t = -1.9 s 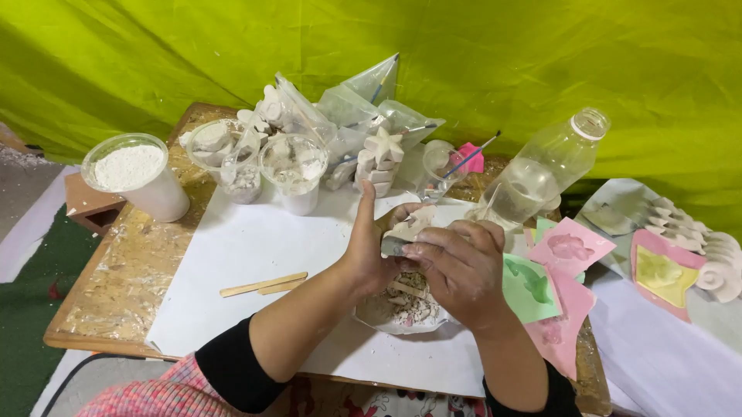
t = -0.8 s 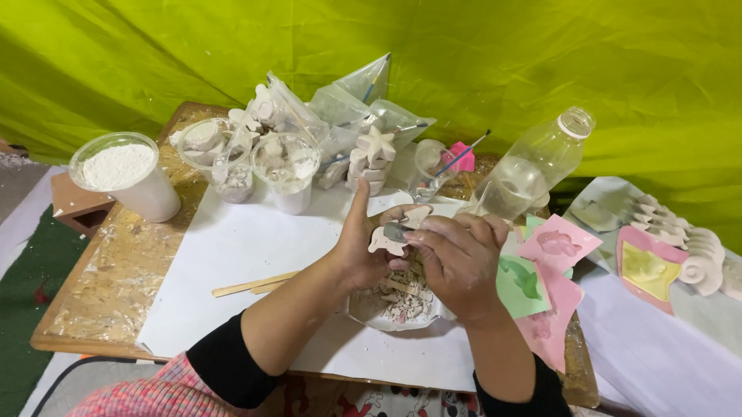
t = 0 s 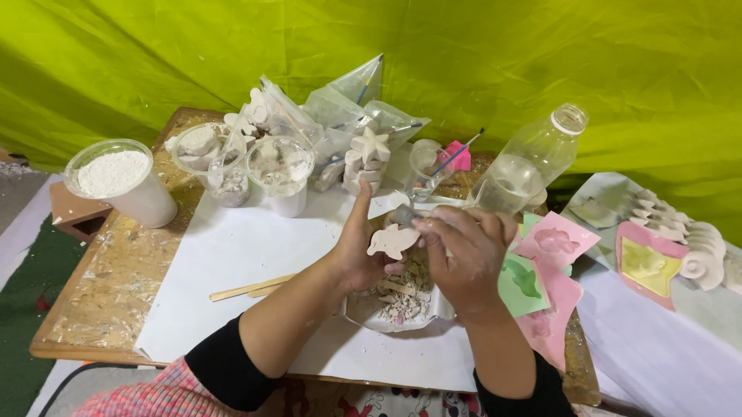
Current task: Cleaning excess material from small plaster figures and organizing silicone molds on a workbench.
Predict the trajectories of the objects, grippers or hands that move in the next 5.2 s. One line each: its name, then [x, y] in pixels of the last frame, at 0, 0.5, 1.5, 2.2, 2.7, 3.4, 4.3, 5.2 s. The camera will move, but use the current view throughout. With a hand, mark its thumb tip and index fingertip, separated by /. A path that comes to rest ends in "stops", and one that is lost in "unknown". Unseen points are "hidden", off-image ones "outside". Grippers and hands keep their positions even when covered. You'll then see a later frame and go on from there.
white plaster dolphin figure: [395, 239] [398, 236] [401, 235] [397, 223] [391, 220] [403, 219] [395, 219] [395, 218]
small gray sandpaper piece: [403, 215] [421, 204] [428, 239] [425, 227] [438, 211] [425, 204] [418, 208] [433, 210]
left hand: [363, 179]/[422, 218] [359, 176]/[425, 220] [360, 185]/[424, 210] [357, 191]/[400, 198] [353, 191]/[406, 194] [394, 229]/[411, 193] [364, 193]/[405, 190] [363, 194]/[400, 189]
right hand: [423, 223]/[423, 227] [436, 215]/[434, 221] [456, 245]/[441, 249] [439, 236]/[436, 238] [450, 225]/[447, 226] [410, 227]/[426, 220] [424, 224]/[408, 220] [439, 226]/[421, 230]

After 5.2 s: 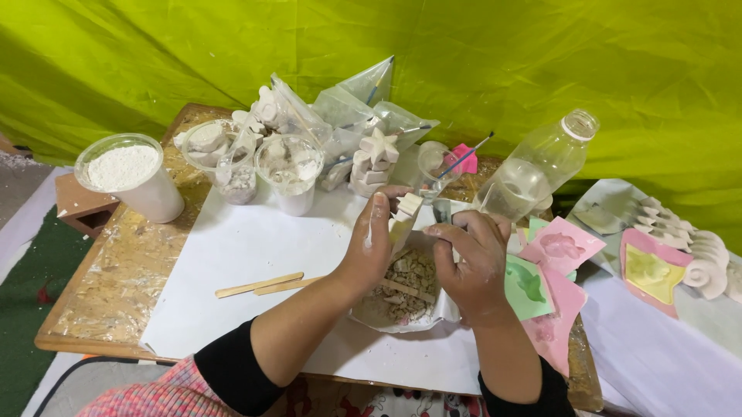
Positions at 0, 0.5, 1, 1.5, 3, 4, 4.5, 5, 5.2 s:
white plaster dolphin figure: [403, 219] [406, 225] [410, 224] [413, 233] [417, 229] [414, 243] [413, 245] [403, 231] [407, 234]
small gray sandpaper piece: [442, 212] [457, 208] [463, 207] [458, 210] [437, 216] [435, 218] [433, 219] [399, 235] [423, 221]
left hand: [373, 194]/[409, 190] [408, 216]/[421, 193] [407, 223]/[428, 192] [410, 233]/[433, 205] [412, 205]/[433, 187] [421, 210]/[445, 202] [420, 216]/[443, 207] [410, 207]/[430, 197] [410, 207]/[429, 195]
right hand: [448, 228]/[429, 231] [461, 226]/[443, 227] [464, 223]/[447, 227] [462, 227]/[444, 232] [446, 230]/[453, 218] [450, 222]/[436, 226] [453, 223]/[432, 222] [409, 244]/[402, 238] [448, 229]/[424, 226]

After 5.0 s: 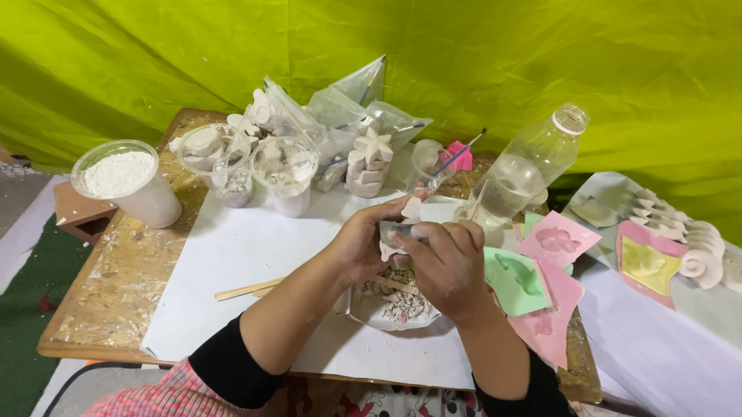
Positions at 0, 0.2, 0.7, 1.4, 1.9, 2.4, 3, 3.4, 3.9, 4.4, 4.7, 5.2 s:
white plaster dolphin figure: [399, 229] [403, 232] [398, 220] [392, 215] [391, 218] [391, 212] [382, 205] [377, 203] [380, 205] [385, 216] [391, 219] [398, 221]
small gray sandpaper piece: [394, 233] [417, 218] [383, 239] [386, 240] [406, 216] [384, 231] [388, 222] [385, 224] [376, 237] [401, 226] [441, 221] [438, 221]
left hand: [404, 205]/[425, 194] [405, 205]/[423, 193] [398, 196]/[417, 182] [390, 190]/[410, 181] [390, 192]/[410, 180] [384, 194]/[404, 183] [373, 184]/[390, 168] [368, 183]/[385, 168] [368, 185]/[386, 168] [381, 187]/[405, 176] [383, 193]/[409, 178] [395, 193]/[416, 180]
right hand: [404, 242]/[397, 236] [442, 226]/[418, 224] [405, 243]/[384, 247] [410, 242]/[384, 246] [425, 224]/[408, 217] [401, 236]/[384, 236] [402, 236]/[383, 231] [397, 237]/[383, 235] [389, 247]/[373, 249] [416, 234]/[396, 232] [455, 221]/[441, 224] [450, 223]/[438, 226]

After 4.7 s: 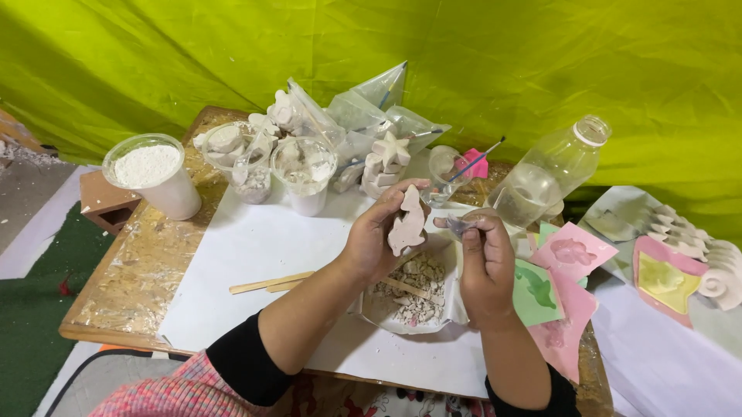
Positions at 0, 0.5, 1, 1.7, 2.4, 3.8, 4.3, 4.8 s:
white plaster dolphin figure: [408, 222] [414, 224] [411, 226] [417, 246] [413, 236] [421, 234] [418, 240] [417, 233]
small gray sandpaper piece: [458, 226] [455, 226] [448, 224] [442, 218] [421, 234] [429, 228] [434, 221] [438, 221]
left hand: [402, 195]/[427, 182] [413, 197]/[434, 184] [408, 198]/[433, 187] [426, 215]/[450, 208] [421, 209]/[444, 202] [424, 203]/[442, 196] [423, 212]/[442, 201] [421, 203]/[437, 194]
right hand: [473, 227]/[458, 229] [467, 229]/[455, 232] [461, 232]/[456, 230] [454, 229]/[444, 230] [430, 243]/[421, 244] [442, 230]/[426, 230] [456, 230]/[429, 228] [458, 232]/[431, 227]

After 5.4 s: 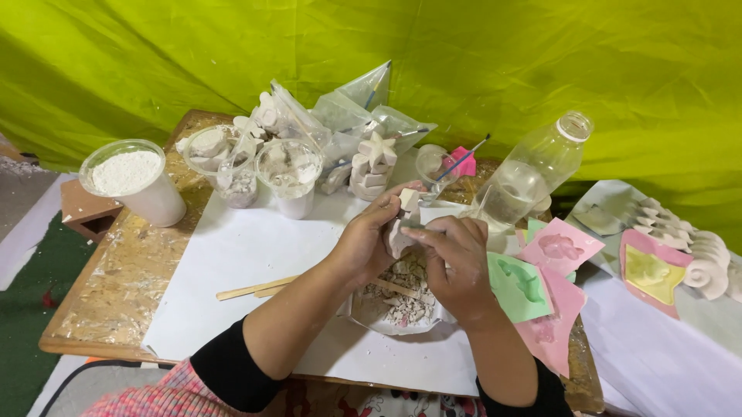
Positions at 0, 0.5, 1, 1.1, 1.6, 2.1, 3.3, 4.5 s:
white plaster dolphin figure: [401, 224] [405, 226] [407, 224] [406, 224] [406, 229] [407, 224] [389, 212] [390, 218]
small gray sandpaper piece: [410, 225] [401, 231] [406, 229] [401, 233] [407, 233] [393, 249] [381, 249] [415, 227]
left hand: [398, 196]/[419, 185] [407, 199]/[422, 187] [405, 199]/[422, 189] [403, 198]/[421, 188] [407, 196]/[427, 187] [405, 201]/[423, 190] [379, 193]/[401, 178] [384, 199]/[406, 186]
right hand: [430, 234]/[405, 230] [421, 242]/[400, 244] [429, 242]/[401, 239] [426, 245]/[396, 243] [430, 245]/[406, 244] [407, 257]/[392, 258] [403, 255]/[377, 257] [434, 240]/[408, 234]

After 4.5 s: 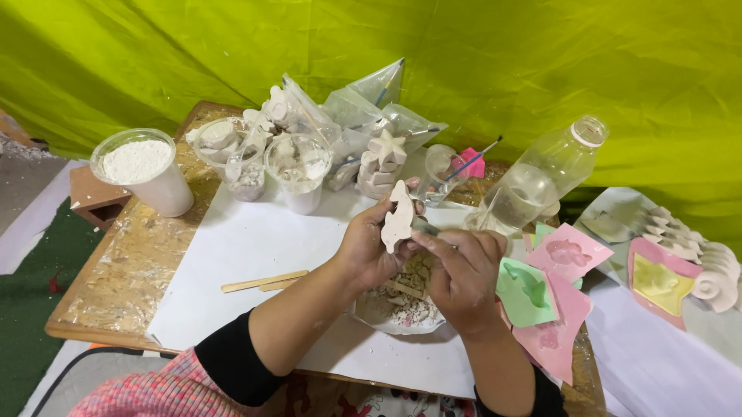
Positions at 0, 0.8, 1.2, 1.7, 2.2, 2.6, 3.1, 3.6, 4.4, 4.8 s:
white plaster dolphin figure: [398, 218] [400, 221] [401, 227] [404, 231] [406, 235] [410, 242] [409, 245] [408, 247] [407, 238] [405, 233]
small gray sandpaper piece: [424, 228] [401, 237] [430, 222] [418, 231] [419, 240] [428, 231] [427, 234] [429, 235] [413, 240] [456, 235]
left hand: [393, 199]/[415, 186] [396, 206]/[424, 196] [400, 210]/[425, 205] [404, 205]/[429, 198] [410, 210]/[434, 202] [416, 218]/[439, 216] [415, 219]/[431, 220] [419, 227]/[430, 225] [414, 214]/[426, 216] [410, 211]/[437, 209]
right hand: [443, 242]/[416, 235] [414, 245]/[398, 244] [456, 234]/[428, 230] [438, 241]/[415, 239] [439, 243]/[419, 247] [455, 237]/[422, 231] [448, 241]/[421, 240] [439, 243]/[418, 241] [435, 248]/[409, 245] [476, 235]/[460, 220]

